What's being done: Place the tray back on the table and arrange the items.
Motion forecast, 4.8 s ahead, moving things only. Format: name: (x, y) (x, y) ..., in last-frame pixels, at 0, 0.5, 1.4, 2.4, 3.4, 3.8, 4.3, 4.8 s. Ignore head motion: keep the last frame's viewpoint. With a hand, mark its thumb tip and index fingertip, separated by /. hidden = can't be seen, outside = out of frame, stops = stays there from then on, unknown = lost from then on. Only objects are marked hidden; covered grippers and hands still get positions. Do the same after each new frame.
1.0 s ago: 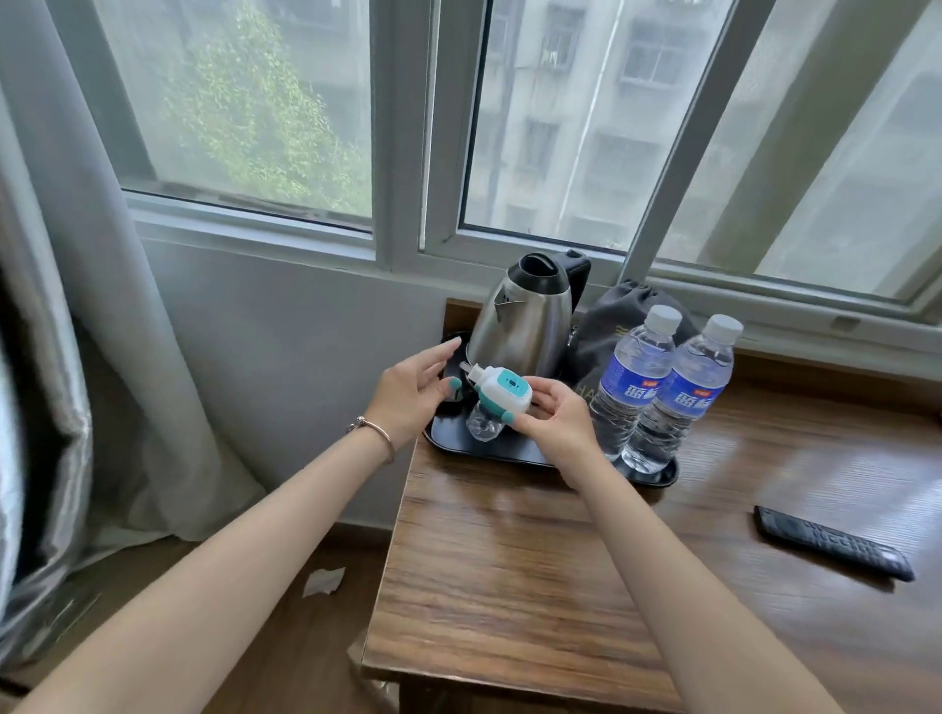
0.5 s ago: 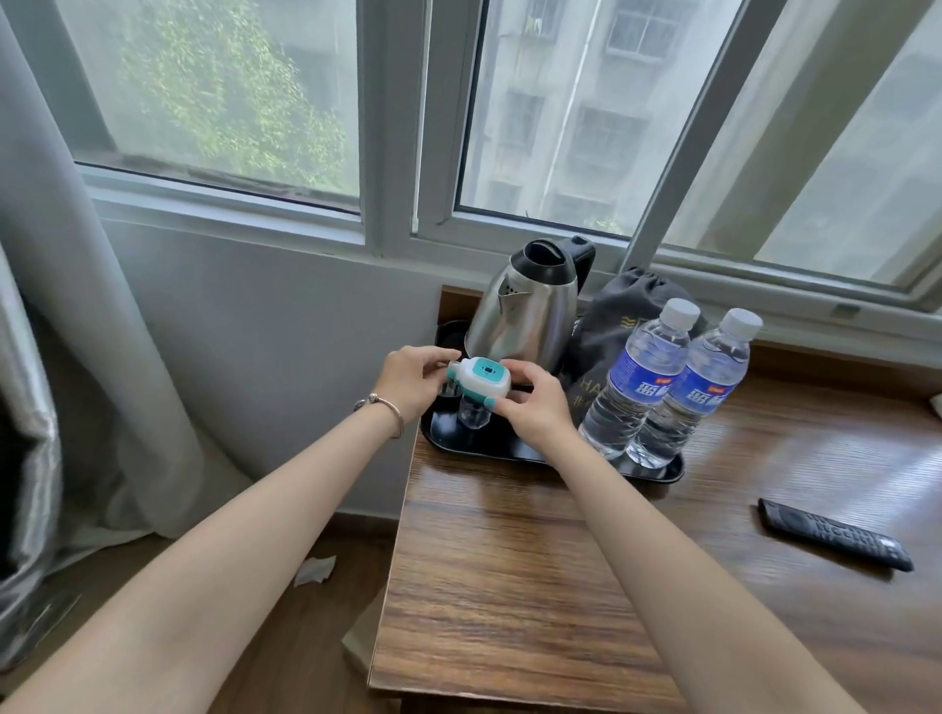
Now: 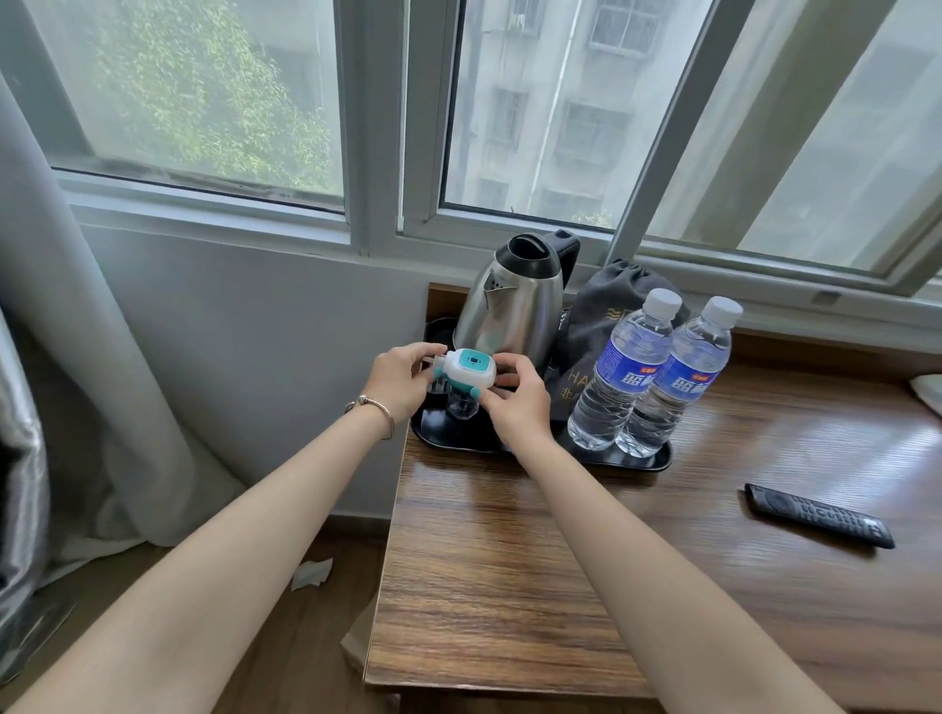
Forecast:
black remote control: (818, 515) (818, 515) (818, 515) (806, 510) (509, 440) (499, 432) (496, 435) (492, 437)
left hand: (435, 371)/(444, 348) (476, 409)/(490, 356) (760, 529)/(760, 487) (753, 507)/(756, 476) (457, 455)/(468, 420) (457, 439)/(464, 409) stops
right hand: (473, 392)/(491, 364) (491, 426)/(519, 382) (795, 523)/(797, 493) (834, 542)/(829, 502) (548, 454)/(549, 418) (536, 442)/(535, 410) (537, 448)/(531, 416) (531, 451)/(528, 420)

